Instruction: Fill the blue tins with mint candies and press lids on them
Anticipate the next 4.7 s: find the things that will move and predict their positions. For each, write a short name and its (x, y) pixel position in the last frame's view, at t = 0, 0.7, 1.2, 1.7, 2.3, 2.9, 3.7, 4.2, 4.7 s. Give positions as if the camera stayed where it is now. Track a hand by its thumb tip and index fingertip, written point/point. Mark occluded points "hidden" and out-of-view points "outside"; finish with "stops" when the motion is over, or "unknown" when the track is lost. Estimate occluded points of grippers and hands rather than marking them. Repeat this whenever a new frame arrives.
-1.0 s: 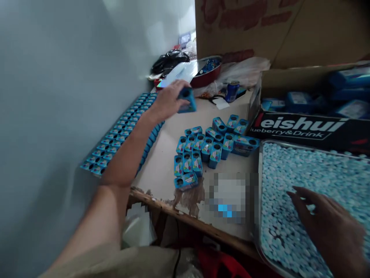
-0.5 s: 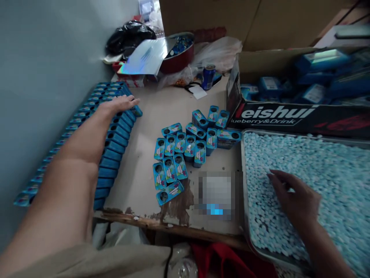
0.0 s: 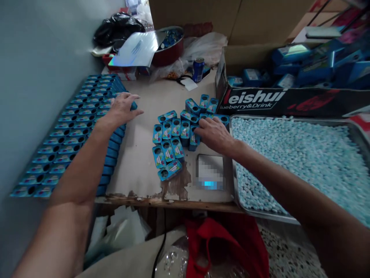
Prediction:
blue mint tin: (194, 137) (220, 167) (219, 164) (219, 164) (219, 164) (265, 157) (243, 152) (215, 162) (219, 167)
handful of mint candies: hidden hidden hidden (267, 167) (278, 166) (325, 146) (321, 155) (278, 177) (267, 172)
left hand: (140, 111)/(138, 98) (144, 139)/(143, 130) unknown
right hand: (198, 133)/(196, 135) (226, 172)/(227, 167) (269, 176)/(266, 169) (257, 170)/(256, 159) (285, 155)/(267, 159) (323, 125)/(287, 126) (325, 141)/(328, 146) (267, 167)/(269, 170) (250, 161)/(251, 161)

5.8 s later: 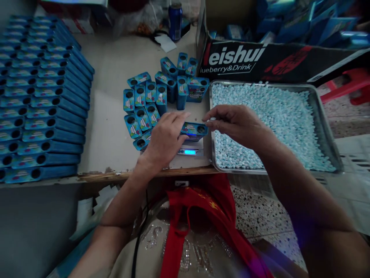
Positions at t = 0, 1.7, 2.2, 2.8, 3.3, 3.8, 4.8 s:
blue mint tin: (194, 130) (135, 140) (64, 27) hidden hidden hidden hidden
blue mint tin: (182, 92) (195, 138) (193, 136) (193, 136) (193, 136) (197, 130) (221, 118)
left hand: (182, 135)/(191, 115) (134, 141)/(133, 124) (70, 34)/(64, 20) (115, 70)/(87, 37) (144, 139)/(143, 114) (200, 135)/(199, 121) (225, 125)/(224, 111)
right hand: (201, 127)/(203, 124) (201, 136)/(202, 136) unknown

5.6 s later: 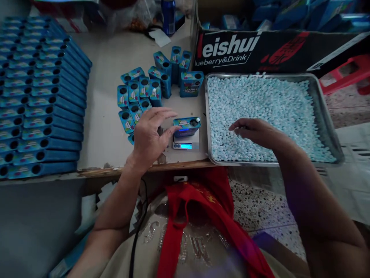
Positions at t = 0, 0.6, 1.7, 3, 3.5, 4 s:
blue mint tin: (186, 126) (187, 125) (187, 125) (68, 39) (44, 28) hidden
blue mint tin: (191, 83) (191, 83) (191, 83) (188, 93) (190, 121) (191, 124)
left hand: (180, 125)/(180, 116) (192, 130)/(188, 109) (167, 129)/(166, 116) (79, 27)/(72, 29) (89, 42)/(77, 39) (94, 86)/(76, 69)
right hand: (235, 132)/(230, 132) (224, 126)/(228, 126) (189, 126)/(190, 116) (194, 91)/(192, 93) (197, 120)/(190, 121) (232, 123)/(231, 121)

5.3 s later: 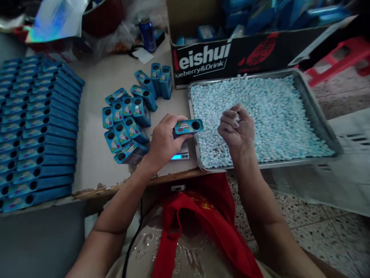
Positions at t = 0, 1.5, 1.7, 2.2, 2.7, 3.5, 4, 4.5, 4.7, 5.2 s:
blue mint tin: (188, 128) (210, 121) (219, 126) (220, 121) (174, 135) (181, 136) (182, 133) (177, 137) (176, 132) (203, 123)
handful of mint candies: hidden hidden (258, 117) (256, 111) (244, 127) (249, 132) (232, 134) (215, 115) (216, 113) (223, 114)
left hand: (189, 134)/(187, 122) (215, 129)/(213, 114) (223, 132)/(222, 119) (224, 129)/(223, 116) (181, 140)/(175, 129) (193, 130)/(189, 123) (191, 132)/(190, 130) (184, 143)/(180, 133) (184, 140)/(174, 126) (210, 130)/(202, 118)
right hand: (238, 98)/(237, 111) (228, 110)/(229, 122) (269, 94)/(257, 109) (270, 93)/(266, 105) (237, 117)/(243, 114) (242, 127)/(244, 123) (223, 128)/(223, 125) (203, 101)/(210, 108) (207, 96)/(211, 105) (224, 79)/(221, 93)

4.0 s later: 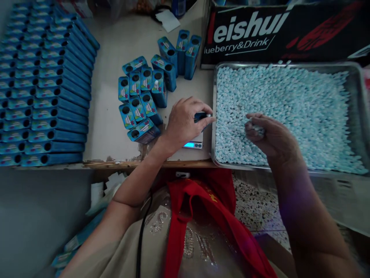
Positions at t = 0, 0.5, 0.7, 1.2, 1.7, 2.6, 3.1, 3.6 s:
blue mint tin: (201, 118) (194, 121) (194, 115) (236, 109) (206, 112) (199, 121) (196, 122) (196, 122)
handful of mint candies: (256, 129) (245, 103) (246, 100) (262, 102) hidden hidden hidden hidden
left hand: (210, 118)/(210, 116) (200, 130)/(199, 118) (200, 127)/(192, 109) (233, 120)/(227, 104) (210, 123)/(203, 108) (205, 113)/(209, 108) (214, 96)/(210, 102) (200, 98)/(195, 88)
right hand: (248, 120)/(248, 117) (234, 83)/(240, 93) (242, 78)/(243, 90) (283, 53)/(267, 75) (266, 91)/(270, 95) (265, 116)/(265, 115) unknown

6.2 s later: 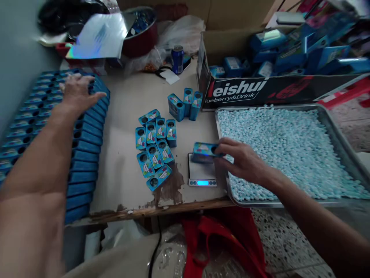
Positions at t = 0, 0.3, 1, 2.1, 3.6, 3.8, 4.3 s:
blue mint tin: (206, 152) (210, 167) (210, 167) (211, 158) (212, 163) (219, 166) (219, 168)
handful of mint candies: hidden hidden hidden (263, 155) (278, 161) (281, 163) (280, 165)
left hand: (111, 89)/(97, 78) (113, 126)/(106, 117) (178, 193)/(184, 186) (213, 163)/(210, 151) (216, 168)/(210, 151) (227, 162)/(225, 149) (214, 170)/(205, 149)
right hand: (214, 156)/(214, 158) (232, 169)/(230, 156) unknown

